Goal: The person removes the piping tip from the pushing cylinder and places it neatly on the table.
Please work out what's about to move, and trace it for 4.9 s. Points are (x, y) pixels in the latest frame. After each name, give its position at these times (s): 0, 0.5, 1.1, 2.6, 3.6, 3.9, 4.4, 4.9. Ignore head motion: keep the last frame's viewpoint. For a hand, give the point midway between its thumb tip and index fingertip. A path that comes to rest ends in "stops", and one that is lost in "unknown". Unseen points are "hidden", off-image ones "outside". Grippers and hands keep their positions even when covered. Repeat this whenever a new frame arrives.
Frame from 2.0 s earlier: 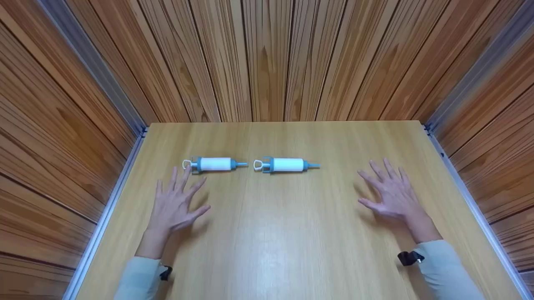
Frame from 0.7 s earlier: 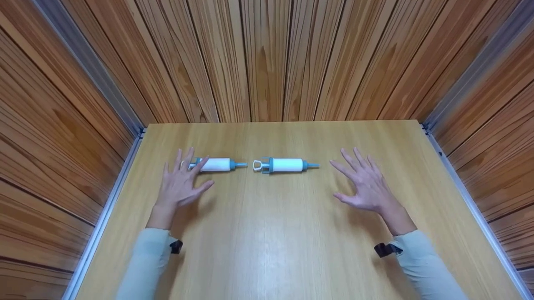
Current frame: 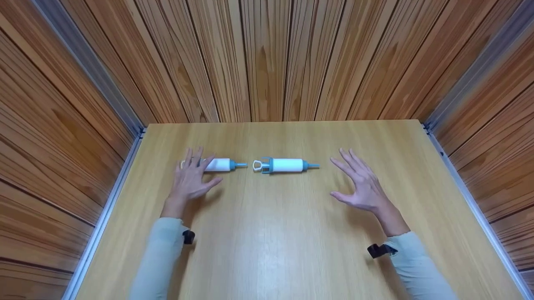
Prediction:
white piping cylinder with plunger: (213, 165) (213, 165) (214, 168) (213, 169) (217, 170) (224, 172) (234, 176) (248, 180)
blue piping tip: (237, 165) (237, 165) (236, 161) (236, 160) (243, 160) (251, 162) (262, 167) (277, 175)
left hand: (222, 166) (223, 169) (220, 173) (213, 171) (217, 174) (224, 176) (234, 180) (246, 184)
right hand: (335, 177) (333, 179) (336, 177) (343, 176) (342, 179) (340, 180) (335, 184) (328, 188)

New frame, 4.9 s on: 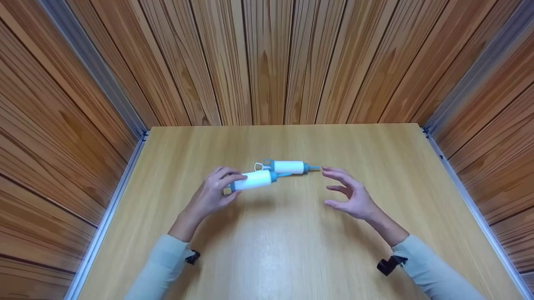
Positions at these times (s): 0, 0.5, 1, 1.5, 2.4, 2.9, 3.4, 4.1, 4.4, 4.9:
white piping cylinder with plunger: (249, 181) (261, 186) (270, 193) (279, 197) (283, 194) (283, 192) (281, 194) stops
blue piping tip: (279, 176) (291, 182) (302, 191) (312, 196) (317, 193) (318, 192) (317, 193) stops
left hand: (248, 185) (259, 190) (268, 196) (278, 201) (281, 199) (281, 197) (280, 198) stops
right hand: (329, 189) (319, 191) (314, 193) (312, 199) (315, 196) (316, 194) (314, 195) (314, 199) (314, 200) (312, 195)

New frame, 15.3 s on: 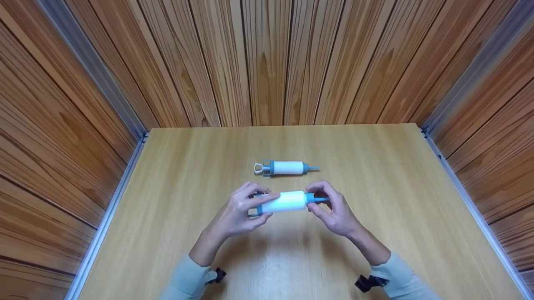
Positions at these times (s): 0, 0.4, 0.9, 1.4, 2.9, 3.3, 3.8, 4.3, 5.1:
white piping cylinder with plunger: (279, 202) (279, 201) (280, 201) (280, 201) (277, 200) (272, 198) (267, 188) (263, 178) (252, 176)
left hand: (280, 206) (279, 206) (280, 207) (280, 206) (278, 205) (273, 203) (268, 192) (264, 183) (252, 178)

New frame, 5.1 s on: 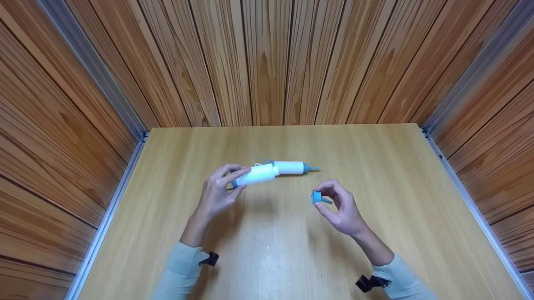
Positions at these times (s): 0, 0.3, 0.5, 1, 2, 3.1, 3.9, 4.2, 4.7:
white piping cylinder with plunger: (252, 176) (248, 176) (246, 177) (239, 180) (227, 186) stops
left hand: (252, 178) (248, 178) (246, 179) (240, 182) (229, 188) (228, 190) (230, 189) (231, 189) (235, 189)

